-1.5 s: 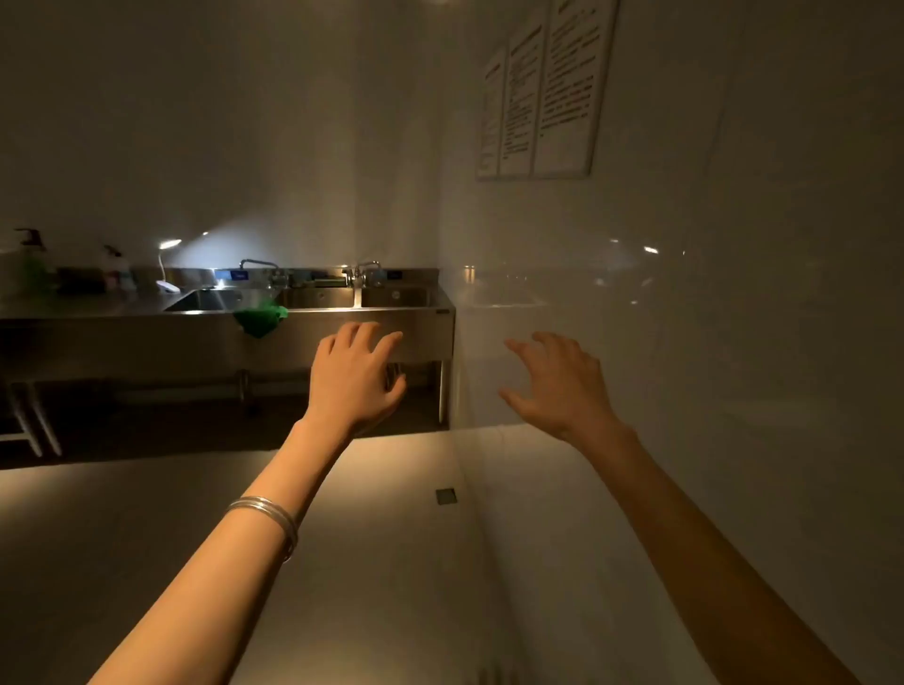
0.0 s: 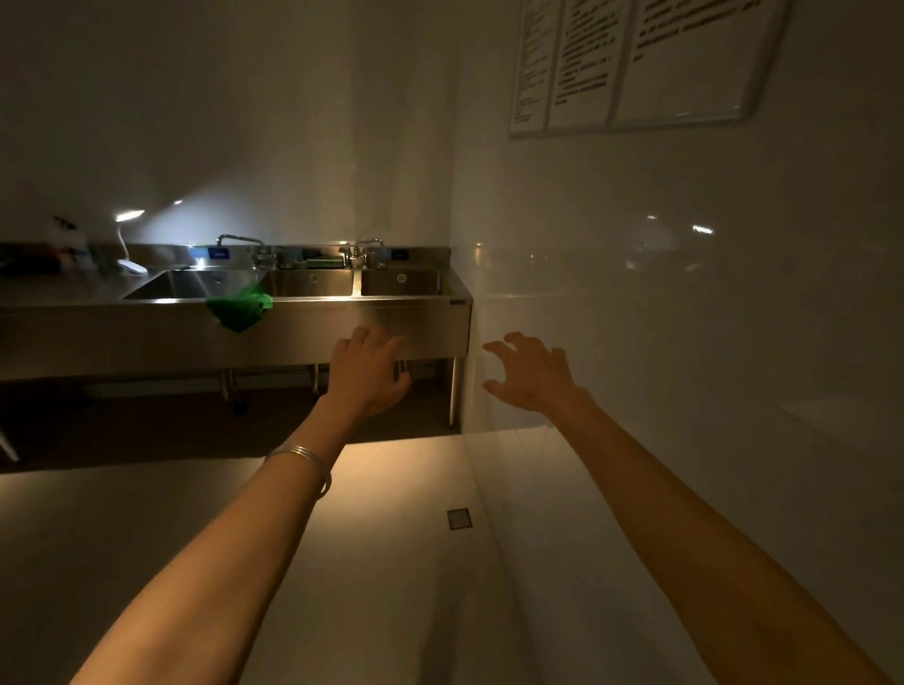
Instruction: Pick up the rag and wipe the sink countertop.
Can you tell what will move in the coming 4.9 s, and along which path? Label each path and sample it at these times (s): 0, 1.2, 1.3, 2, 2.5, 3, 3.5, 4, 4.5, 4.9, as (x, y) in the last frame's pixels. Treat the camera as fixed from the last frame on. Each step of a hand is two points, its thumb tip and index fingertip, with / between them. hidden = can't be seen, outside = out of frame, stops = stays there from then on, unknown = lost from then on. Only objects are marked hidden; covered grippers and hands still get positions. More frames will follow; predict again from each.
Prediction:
left hand: (409, 368)/(401, 333) (389, 296)/(384, 274) (387, 294)/(382, 272) (381, 293)/(375, 278) (338, 308)/(328, 296) (236, 320)/(224, 309) (193, 311)/(182, 301) (203, 284)/(197, 276) (203, 274)/(201, 268) (203, 277)/(204, 272)
right hand: (483, 379)/(487, 338) (425, 290)/(431, 267) (420, 289)/(426, 266) (402, 289)/(404, 272) (355, 308)/(352, 295) (248, 319)/(243, 307) (202, 308)/(200, 298) (210, 284)/(211, 275) (211, 271)/(215, 264) (213, 274)/(218, 267)

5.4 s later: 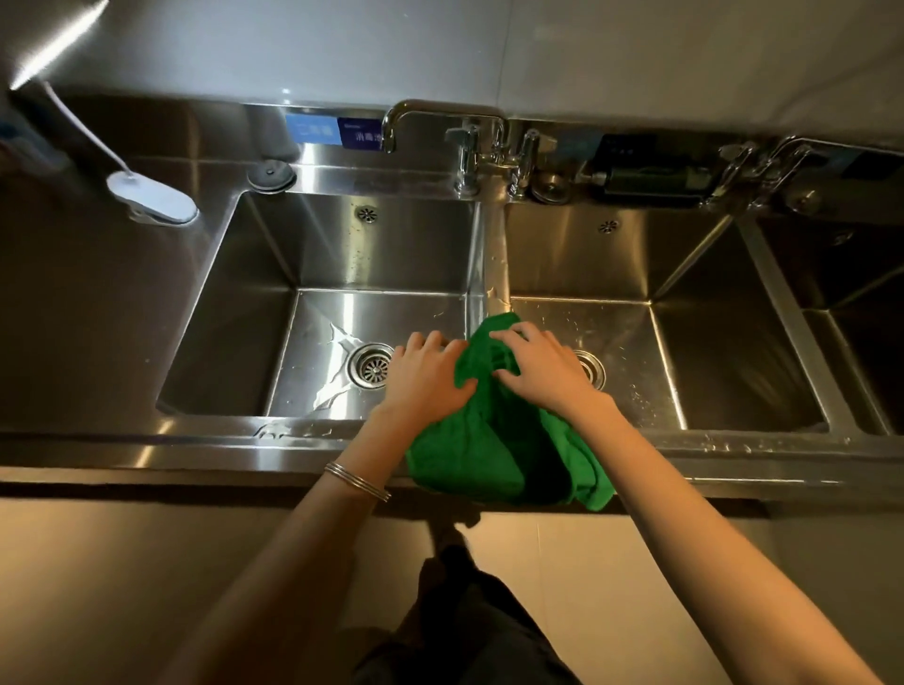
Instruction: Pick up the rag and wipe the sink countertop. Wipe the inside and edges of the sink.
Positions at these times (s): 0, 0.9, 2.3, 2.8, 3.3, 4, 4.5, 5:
green rag: (497, 431) (497, 431) (377, 312) (370, 290) (395, 229) (384, 221) (336, 173) (393, 176)
left hand: (476, 375)/(464, 334) (488, 363)/(484, 343) (354, 254)/(349, 243) (329, 227)/(334, 214) (335, 216)/(347, 199) (323, 205)/(334, 187) (294, 199)/(301, 176) (313, 198)/(321, 178)
right hand: (495, 370)/(492, 327) (498, 357)/(505, 347) (372, 290)/(370, 261) (362, 232)/(367, 219) (401, 180)/(420, 173) (384, 197)/(382, 170) (337, 188)/(333, 167) (384, 198)/(388, 170)

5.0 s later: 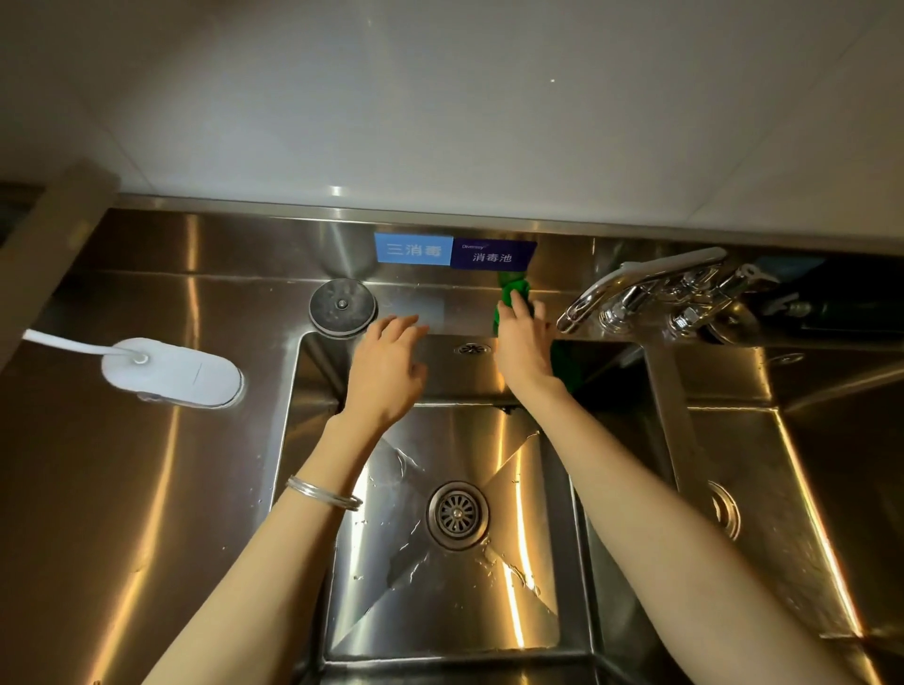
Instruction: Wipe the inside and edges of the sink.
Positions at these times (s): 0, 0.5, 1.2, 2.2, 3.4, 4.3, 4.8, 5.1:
green rag: (511, 299) (393, 329) (504, 328) (489, 318) (567, 368) (579, 432) (457, 368) (419, 344)
round dark sink stopper: (342, 306) (342, 306) (342, 306) (355, 306) (478, 326) (572, 314) (562, 315) (562, 315)
left hand: (417, 359)/(424, 322) (378, 357)/(380, 320) (429, 362)/(438, 320) (382, 327)/(321, 286) (501, 348)/(450, 297) (590, 336)/(547, 287) (410, 396)/(402, 348) (372, 421)/(370, 375)
right hand: (503, 337)/(507, 293) (394, 315)/(384, 298) (490, 347)/(489, 297) (481, 346)/(476, 295) (578, 389)/(560, 350) (597, 417)/(579, 373) (471, 330)/(471, 289) (362, 324)/(356, 287)

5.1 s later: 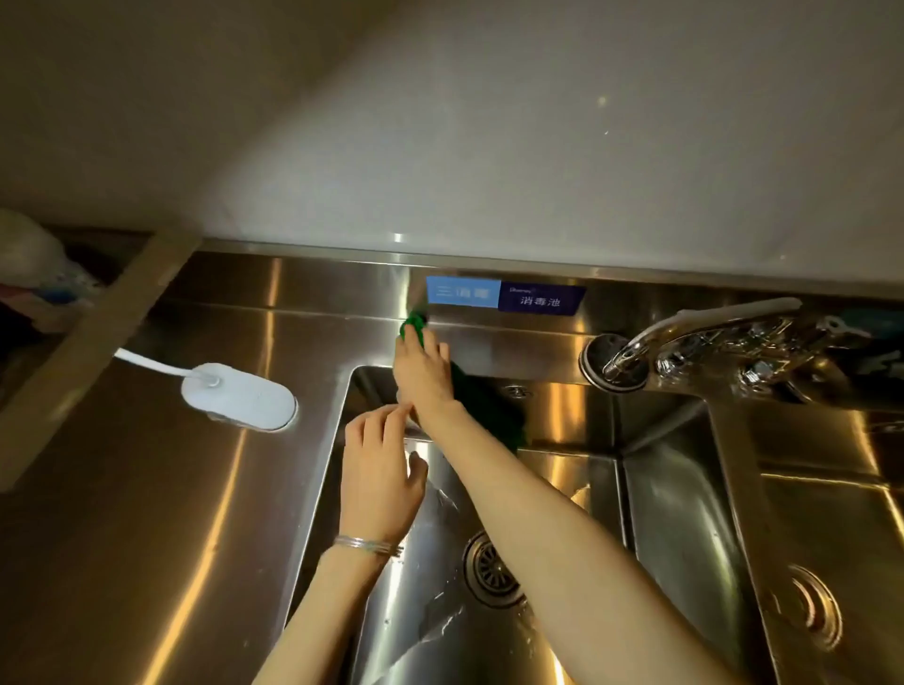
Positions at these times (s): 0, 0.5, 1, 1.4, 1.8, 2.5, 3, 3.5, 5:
green rag: (463, 384) (507, 426) (507, 408) (509, 416) (514, 423) (456, 420) (394, 440) (296, 519) outside
left hand: (410, 458)/(412, 411) (450, 448)/(447, 400) (460, 414)/(452, 373) (467, 404)/(459, 366) (443, 419)/(435, 379) (386, 445)/(381, 405) (300, 543)/(300, 494) (210, 649)/(215, 579) outside
right hand: (409, 362)/(406, 325) (516, 399)/(508, 355) (518, 372)/(500, 328) (515, 390)/(500, 348) (532, 403)/(519, 355) (484, 375)/(476, 333) (393, 415)/(345, 390) (317, 566)/(260, 526) outside

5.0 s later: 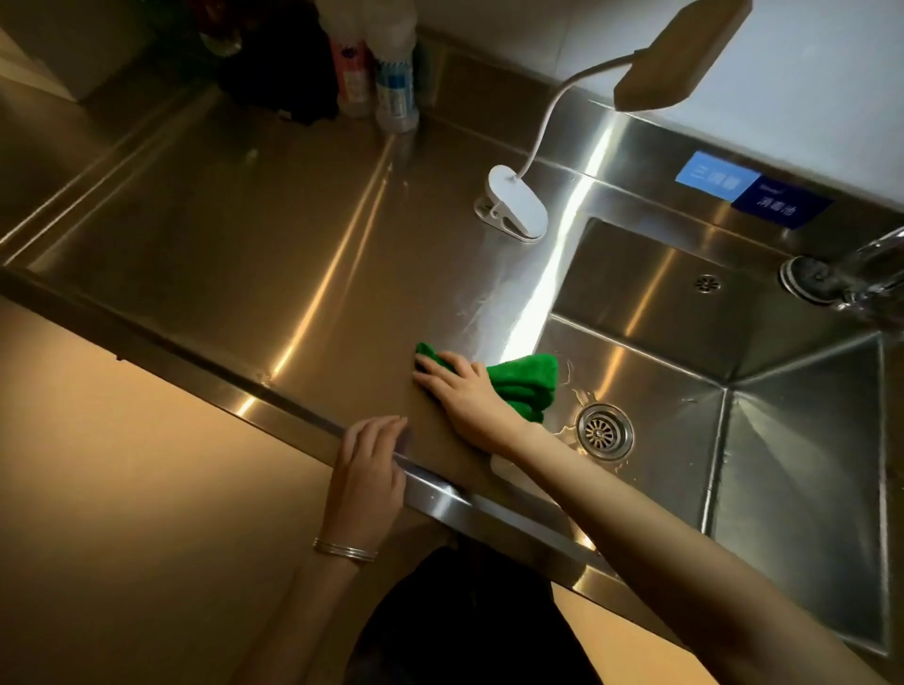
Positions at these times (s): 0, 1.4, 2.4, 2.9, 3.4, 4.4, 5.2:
green rag: (508, 383) (445, 448) (560, 451) (568, 403) (527, 365) (544, 310) (529, 363)
left hand: (390, 470)/(405, 422) (421, 443)/(422, 403) (535, 387)/(533, 355) (558, 324)/(565, 288) (559, 298)/(572, 263) (567, 295)/(576, 263) (568, 293)/(574, 264)
right hand: (436, 396)/(421, 374) (449, 468)/(431, 435) (566, 471)/(554, 423) (581, 369)/(589, 356) (531, 358)/(539, 344) (555, 285)/(557, 281) (527, 347)/(521, 348)

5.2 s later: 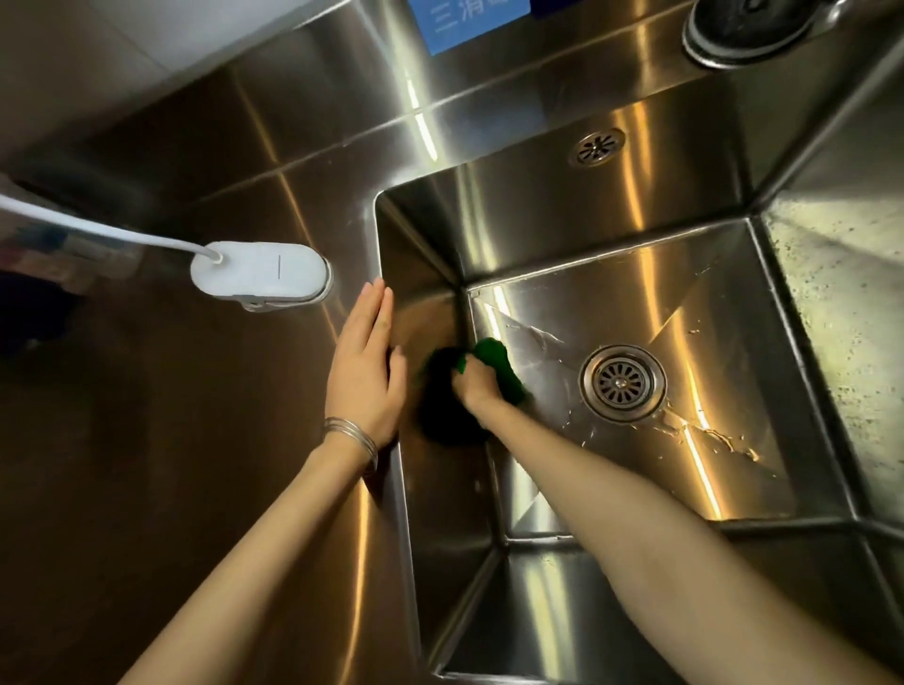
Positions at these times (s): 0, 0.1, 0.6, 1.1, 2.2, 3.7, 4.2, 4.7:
green rag: (473, 384) (464, 429) (474, 549) (468, 541) (475, 470) (618, 190) (609, 339) (825, 323)
left hand: (397, 340)/(388, 285) (398, 341)/(389, 288) (413, 426)/(402, 368) (399, 429)/(400, 365) (429, 401)/(407, 338) (425, 400)/(410, 343) (459, 380)/(426, 332) (825, 300)/(800, 270)
right hand: (455, 373)/(456, 370) (449, 399)/(448, 383) (452, 527)/(459, 499) (442, 511)/(449, 486) (445, 425)/(455, 416) (630, 156)/(656, 145) (615, 292)/(634, 256) outside/(896, 226)

